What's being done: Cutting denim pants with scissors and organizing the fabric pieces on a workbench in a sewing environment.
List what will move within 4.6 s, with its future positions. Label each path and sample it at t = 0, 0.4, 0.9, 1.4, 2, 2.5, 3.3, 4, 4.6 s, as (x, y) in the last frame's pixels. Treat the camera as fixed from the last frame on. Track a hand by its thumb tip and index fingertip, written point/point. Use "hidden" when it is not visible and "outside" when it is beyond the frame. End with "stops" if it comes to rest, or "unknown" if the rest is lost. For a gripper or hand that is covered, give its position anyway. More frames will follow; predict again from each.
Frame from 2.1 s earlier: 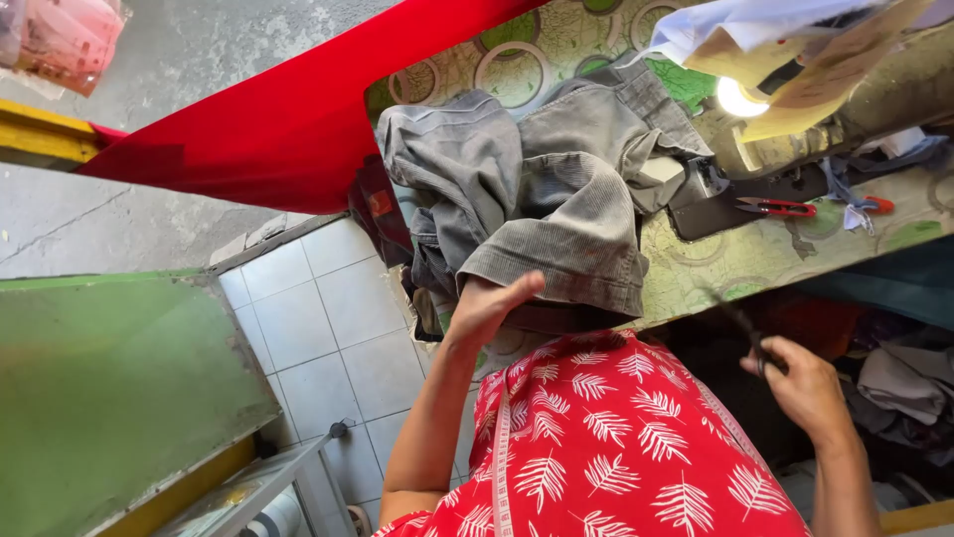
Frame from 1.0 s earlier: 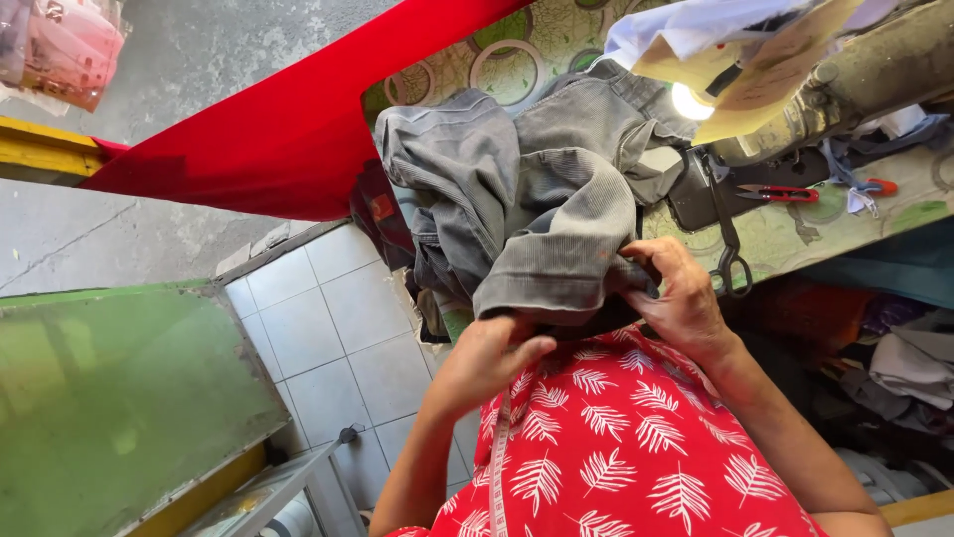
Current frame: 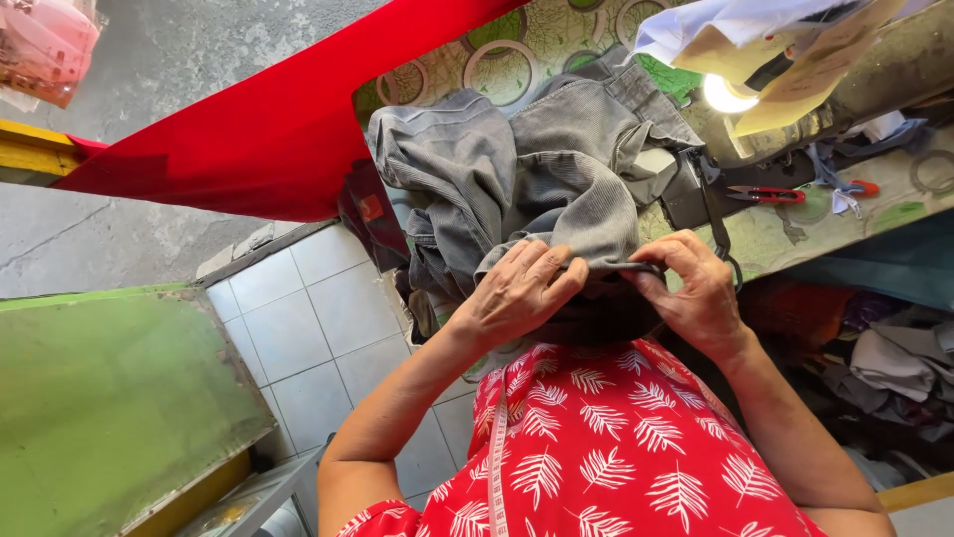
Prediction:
left hand: (570, 269)/(581, 259) (577, 251)/(569, 254) (589, 277)/(583, 254) (585, 269)/(585, 268) (589, 280)/(590, 271) (584, 283)/(596, 274) (588, 290)/(589, 283) (581, 273)/(582, 245) (525, 286)/(526, 276)
right hand: (628, 268)/(632, 256) (629, 267)/(636, 249) (641, 274)/(638, 256) (633, 277)/(628, 267) (641, 280)/(635, 275) (641, 289)/(632, 282) (634, 291)/(624, 287) (617, 267)/(611, 270) (615, 287)/(601, 280)

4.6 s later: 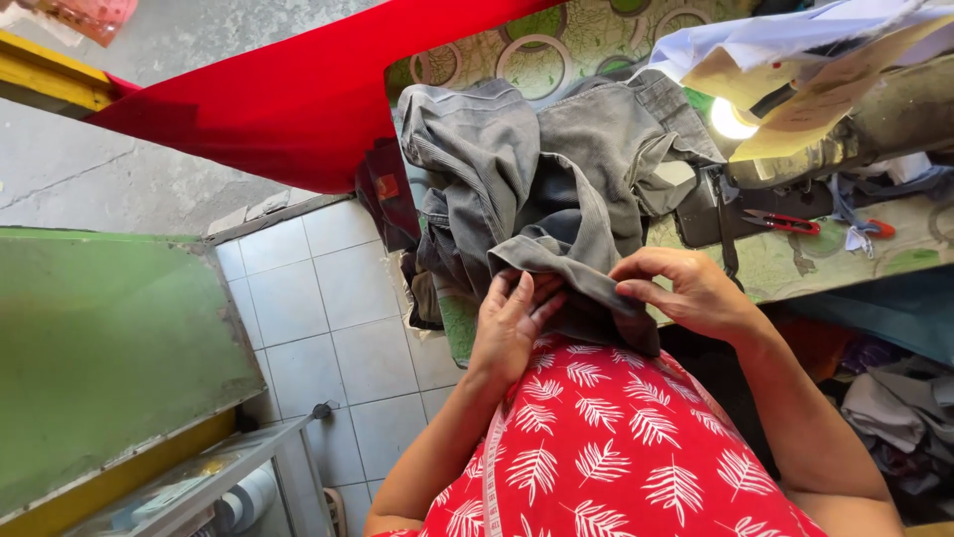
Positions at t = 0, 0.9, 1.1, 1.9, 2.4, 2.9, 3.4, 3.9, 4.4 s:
gray denim pants: (552, 197) (508, 228) (553, 206) (571, 198) (551, 207) (554, 203) (559, 200) (553, 215) (553, 211)
large black scissors: (727, 246) (727, 246) (727, 246) (730, 252) (731, 254) (731, 254) (731, 254) (731, 278) (581, 418)
left hand: (532, 274)/(534, 266) (337, 175)/(292, 122) (484, 152)/(470, 140) (477, 160)/(474, 139) (498, 171)/(500, 158) (461, 124)/(449, 134) (511, 211)/(506, 180) (520, 231)/(510, 202) (499, 219)/(449, 200)
right hand: (620, 287)/(607, 279) (609, 152)/(630, 157) (639, 189)/(665, 195) (712, 286)/(737, 270) (585, 165)/(606, 114) (634, 189)/(654, 192) (725, 291)/(752, 277) (714, 305)/(728, 299) (658, 347)/(652, 340)

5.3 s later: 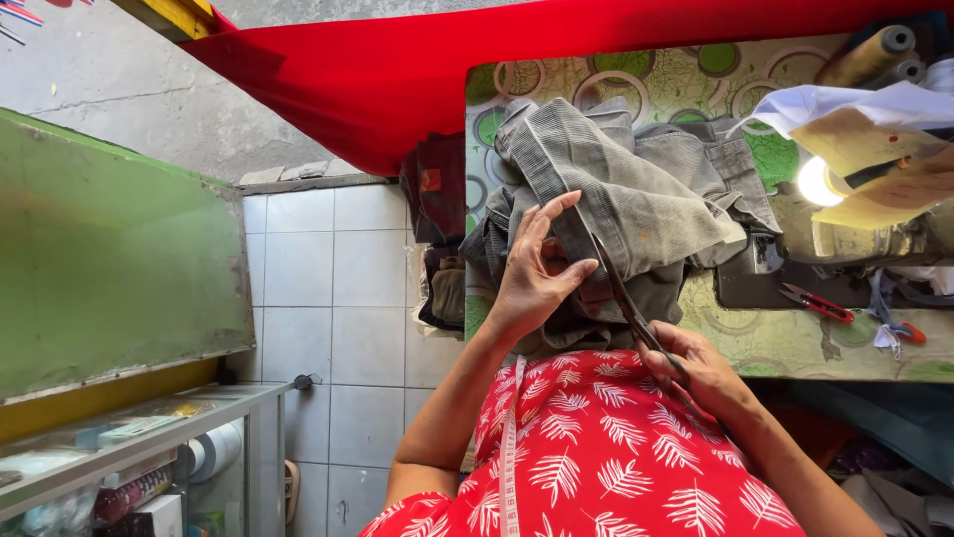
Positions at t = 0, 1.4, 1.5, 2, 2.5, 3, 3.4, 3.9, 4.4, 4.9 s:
gray denim pants: (611, 221) (592, 211) (590, 213) (583, 212) (576, 213) (572, 210) (571, 209) (582, 209) (610, 211) (633, 237)
large black scissors: (637, 319) (570, 293) (562, 291) (534, 282) (537, 284) (548, 287) (552, 269) (587, 287) (750, 350) (731, 316)
left hand: (599, 268)/(578, 201) (581, 257)/(550, 194) (577, 252)/(558, 203) (563, 245)/(537, 188) (553, 236)/(533, 187) (558, 246)/(533, 191) (578, 256)/(537, 184) (582, 268)/(549, 195) (547, 241)/(543, 224) (566, 263)/(577, 253)
right hand: (644, 359)/(645, 364) (616, 351)/(626, 360) (614, 355)/(628, 358) (604, 336)/(618, 344) (604, 339)/(623, 352) (604, 344)/(623, 349) (614, 323)/(629, 334) (621, 339)/(635, 342) (737, 393)/(738, 390) (710, 329)/(738, 282)

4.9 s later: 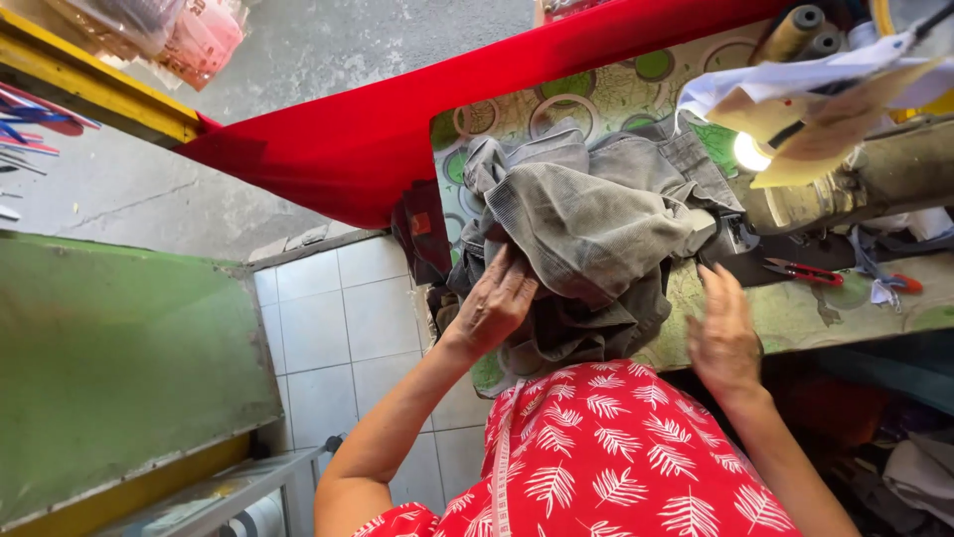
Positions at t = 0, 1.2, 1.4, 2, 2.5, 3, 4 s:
gray denim pants: (589, 242) (542, 241) (539, 239) (571, 229) (551, 235) (563, 232) (567, 228)
left hand: (533, 278)/(541, 267) (445, 234)/(457, 243) (413, 225)/(412, 222) (393, 299)/(388, 288) (488, 253)/(486, 239) (513, 281)/(521, 273) (480, 207)/(492, 210)
right hand: (694, 315)/(704, 265) (544, 268)/(550, 194) (616, 223)/(611, 202) (655, 236)/(660, 212) (638, 214)/(624, 190) (672, 192)/(665, 185) (599, 249)/(554, 213)

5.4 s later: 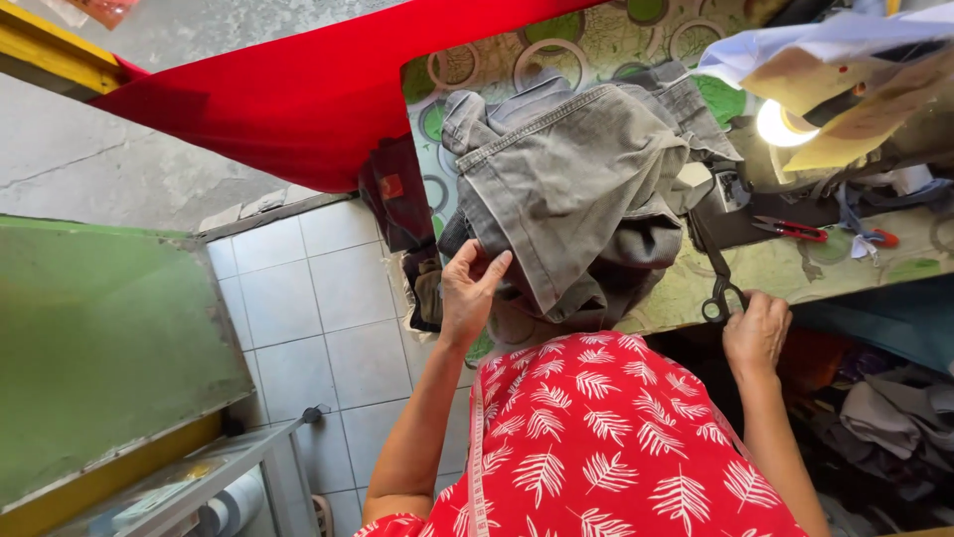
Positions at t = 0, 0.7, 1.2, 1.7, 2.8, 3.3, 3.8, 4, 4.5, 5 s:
large black scissors: (720, 274) (703, 299) (680, 316) (622, 305) (620, 330) (620, 323) (623, 322) (625, 322) (629, 340) (625, 349)
left hand: (508, 255)/(503, 263) (533, 277)/(524, 243) (561, 267)/(552, 249) (582, 267)/(571, 250) (567, 221)/(560, 206) (583, 241)/(580, 212) (592, 241)/(588, 211) (597, 248)/(594, 219) (593, 266)/(583, 228) (596, 274)/(583, 228)
right hand: (741, 310)/(749, 292) (702, 334)/(708, 326) (668, 355)/(669, 354) (610, 342)/(614, 346) (633, 399)/(641, 403) (617, 372)/(618, 374) (617, 364)/(626, 368) (619, 372)/(629, 380) (628, 391)/(635, 397) (628, 406)/(634, 412)

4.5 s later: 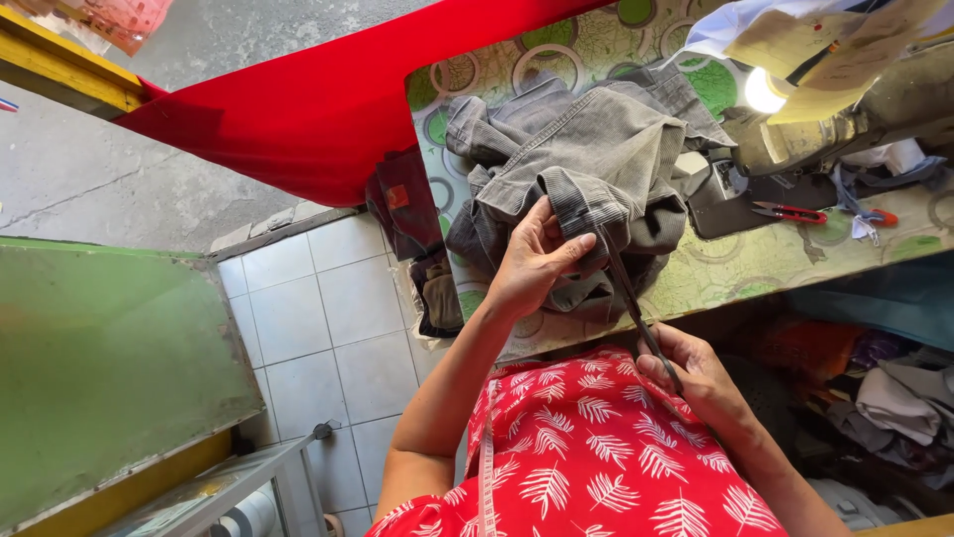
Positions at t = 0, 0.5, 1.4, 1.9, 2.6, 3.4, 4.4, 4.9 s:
left hand: (594, 236)/(583, 202) (597, 245)/(583, 202) (608, 254)/(596, 215) (613, 267)/(605, 233) (618, 293)/(600, 261) (619, 312)/(598, 270) (567, 268)/(547, 251) (560, 273)/(542, 250)
right hand: (636, 360)/(642, 367) (636, 373)/(643, 381) (628, 363)/(638, 371) (640, 362)/(658, 376) (619, 378)/(635, 384) (616, 366)/(634, 375) (642, 368)/(658, 373) (634, 365)/(648, 366)

